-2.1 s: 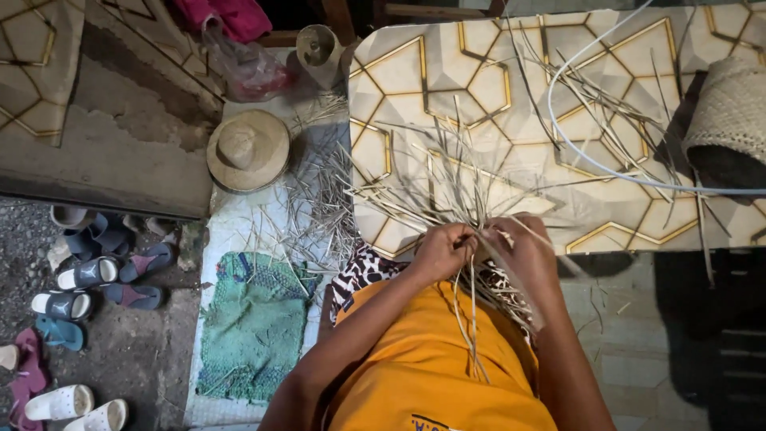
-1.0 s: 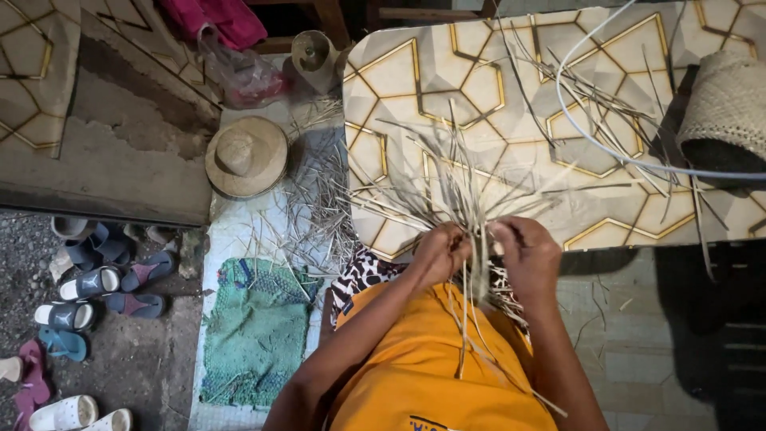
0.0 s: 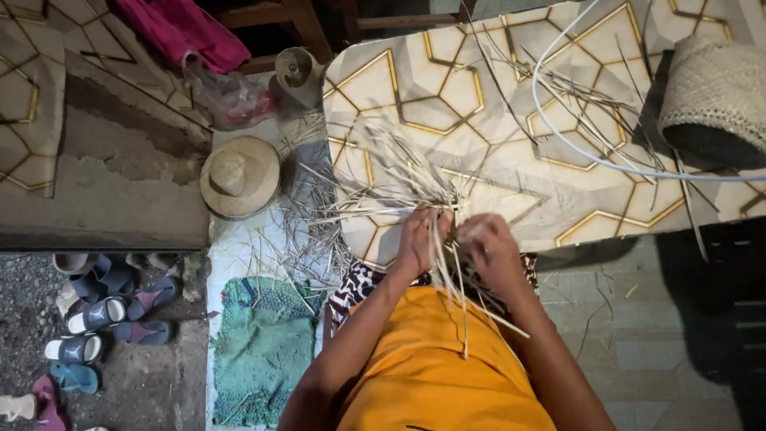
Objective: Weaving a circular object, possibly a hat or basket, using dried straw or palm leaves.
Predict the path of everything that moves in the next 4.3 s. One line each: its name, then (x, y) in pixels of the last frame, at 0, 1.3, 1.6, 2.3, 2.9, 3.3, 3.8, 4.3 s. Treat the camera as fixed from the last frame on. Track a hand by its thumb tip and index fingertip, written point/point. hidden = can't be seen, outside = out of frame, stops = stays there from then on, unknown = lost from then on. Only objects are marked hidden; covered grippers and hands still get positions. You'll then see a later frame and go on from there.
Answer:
partly woven straw piece with loose strands: (448, 213) (444, 222) (446, 215) (454, 208) (454, 208) (445, 197) (443, 201) (442, 204)
left hand: (449, 219)/(443, 219) (446, 219)/(444, 225) (447, 219)/(442, 224) (453, 211)/(451, 219) (459, 209)/(447, 205) (458, 206)/(450, 194) (437, 208)/(440, 201) (441, 207)/(434, 193)
right hand: (463, 234)/(460, 238) (449, 231)/(455, 215) (456, 231)/(460, 215) (462, 222)/(469, 206) (471, 218)/(474, 209) (453, 198)/(447, 189) (449, 204)/(450, 192) (453, 207)/(454, 197)

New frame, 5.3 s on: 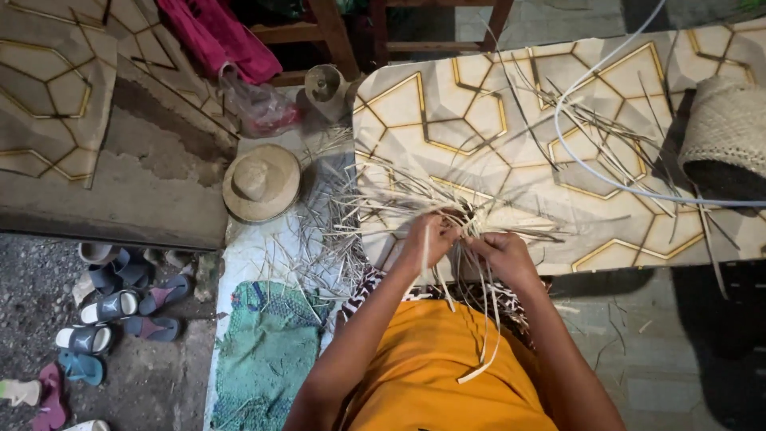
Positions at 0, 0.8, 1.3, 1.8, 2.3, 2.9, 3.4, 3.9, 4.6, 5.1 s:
partly woven straw piece with loose strands: (462, 223) (465, 223) (466, 227) (470, 231) (472, 235) (471, 232) (469, 235) (472, 239) stops
left hand: (458, 231)/(451, 233) (458, 227)/(460, 236) (461, 233)/(465, 235) (465, 237)/(467, 233) (461, 238)/(467, 233) (469, 238)/(466, 239) (470, 239)/(474, 244) (468, 248)/(473, 243) (470, 242)/(467, 249) (475, 243)/(476, 262)
right hand: (469, 240)/(476, 261) (488, 228)/(482, 216) (482, 237)/(474, 223) (474, 233)/(472, 224) (484, 240)/(476, 245) (487, 240)/(473, 242) (479, 249)/(473, 242) (482, 239)/(478, 231) stops

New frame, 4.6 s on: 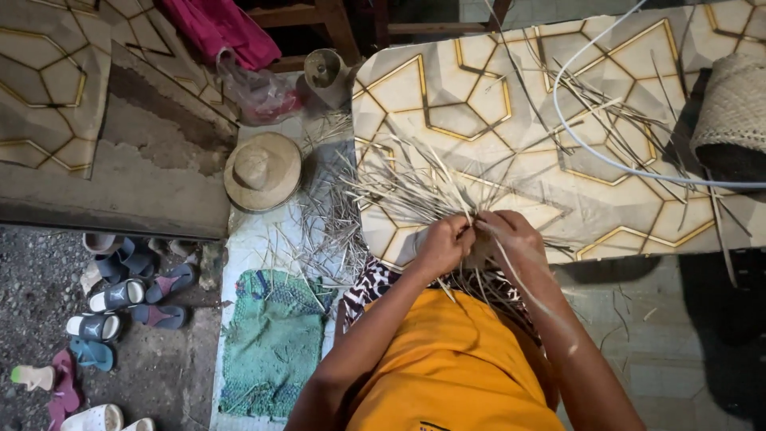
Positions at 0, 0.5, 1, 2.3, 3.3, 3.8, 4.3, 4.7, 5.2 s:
left hand: (473, 229)/(470, 237) (478, 231)/(478, 249) (477, 233)/(472, 241) (472, 230)/(466, 234) (470, 226)/(456, 239) (465, 222)/(459, 241) (467, 229)/(464, 230) (473, 222)/(464, 219) (473, 222)/(467, 213)
right hand: (486, 225)/(482, 217) (485, 225)/(481, 217) (491, 225)/(486, 222) (473, 251)/(487, 236) (488, 229)/(488, 223) (487, 241)/(481, 238) (488, 238)/(482, 234) (483, 226)/(483, 222) (447, 292)/(446, 287)

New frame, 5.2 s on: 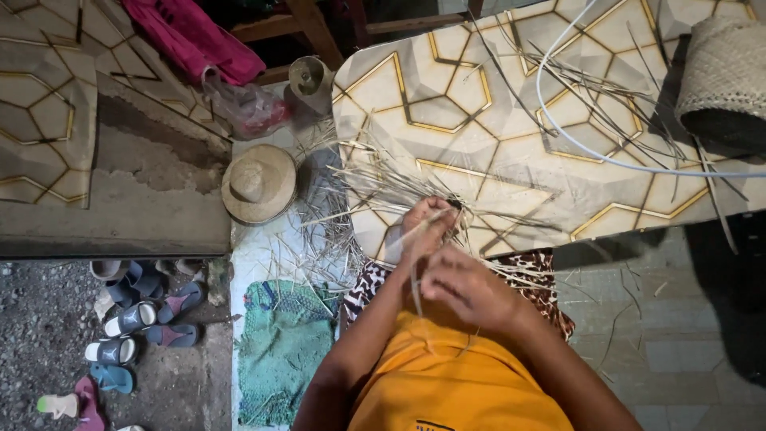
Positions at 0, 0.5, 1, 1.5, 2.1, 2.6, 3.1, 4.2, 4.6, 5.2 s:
left hand: (456, 215)/(449, 207) (453, 210)/(446, 210) (456, 214)/(452, 213) (442, 209)/(443, 209) (456, 220)/(452, 209) (454, 222)/(450, 212) (454, 224)/(450, 215) (450, 224)/(450, 220) (454, 219)/(454, 219) (444, 206)/(443, 210)
right hand: (431, 288)/(429, 283) (461, 238)/(469, 237) (469, 224)/(469, 218) (467, 225)/(462, 216) (466, 226)/(461, 214) (479, 209)/(475, 212) (473, 219)/(470, 219) (458, 239)/(461, 236) (462, 236)/(469, 258) (458, 218)/(460, 229)

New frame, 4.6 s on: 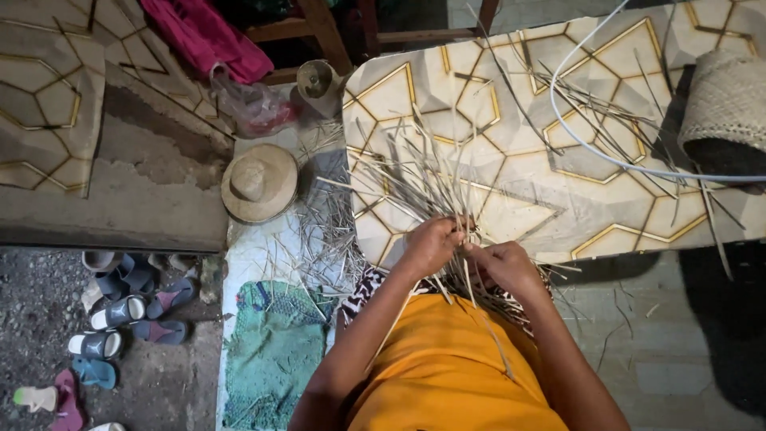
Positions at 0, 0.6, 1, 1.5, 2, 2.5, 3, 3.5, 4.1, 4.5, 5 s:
partly woven straw piece with loose strands: (463, 235) (456, 220) (453, 209) (452, 215) (459, 212) (454, 223) (461, 230) (456, 235) (452, 224) stops
left hand: (461, 233)/(460, 233) (452, 219)/(451, 223) (442, 215)/(446, 218) (443, 225)/(446, 227) (454, 218)/(457, 224) (448, 230)/(451, 228) (447, 228)/(451, 224) (449, 232)/(452, 227) (445, 219)/(453, 216) (448, 223)/(453, 221) (441, 219)/(448, 216)
right hand: (469, 250)/(474, 272) (466, 232)/(467, 243) (464, 212)/(464, 227) (466, 213)/(467, 230) (468, 229)/(467, 243) (463, 236)/(470, 259) (467, 236)/(463, 257) (467, 252)/(475, 264) (468, 229)/(451, 214) (468, 218)/(469, 212) (465, 217)/(468, 210)

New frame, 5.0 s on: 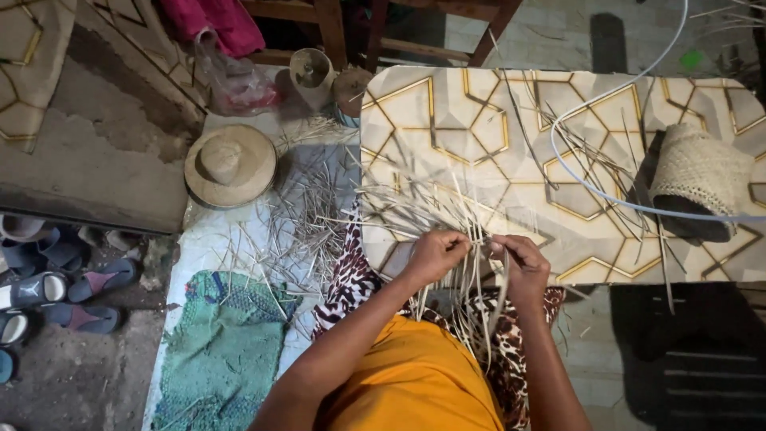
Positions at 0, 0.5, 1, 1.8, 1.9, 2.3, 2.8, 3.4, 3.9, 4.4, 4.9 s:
partly woven straw piece with loose strands: (476, 243) (484, 232) (505, 224) (508, 240) stops
left hand: (468, 241)/(472, 238) (473, 235)/(476, 233) (498, 232)/(501, 230) (494, 236)/(502, 233) (491, 234)/(501, 233) (504, 239)/(500, 239) (487, 236)/(497, 236) (488, 241)/(497, 235) (500, 240)/(495, 237) (490, 231)/(493, 231) (498, 251)/(504, 248)
right hand: (494, 243)/(498, 237) (489, 259)/(499, 221) (517, 229)/(522, 216) (516, 252)/(518, 249) (516, 253)/(518, 250) (514, 255)/(519, 250) (519, 250)/(520, 248) (516, 251)/(515, 248) (513, 255)/(516, 249) (513, 253)/(515, 250) (519, 247)/(518, 239)

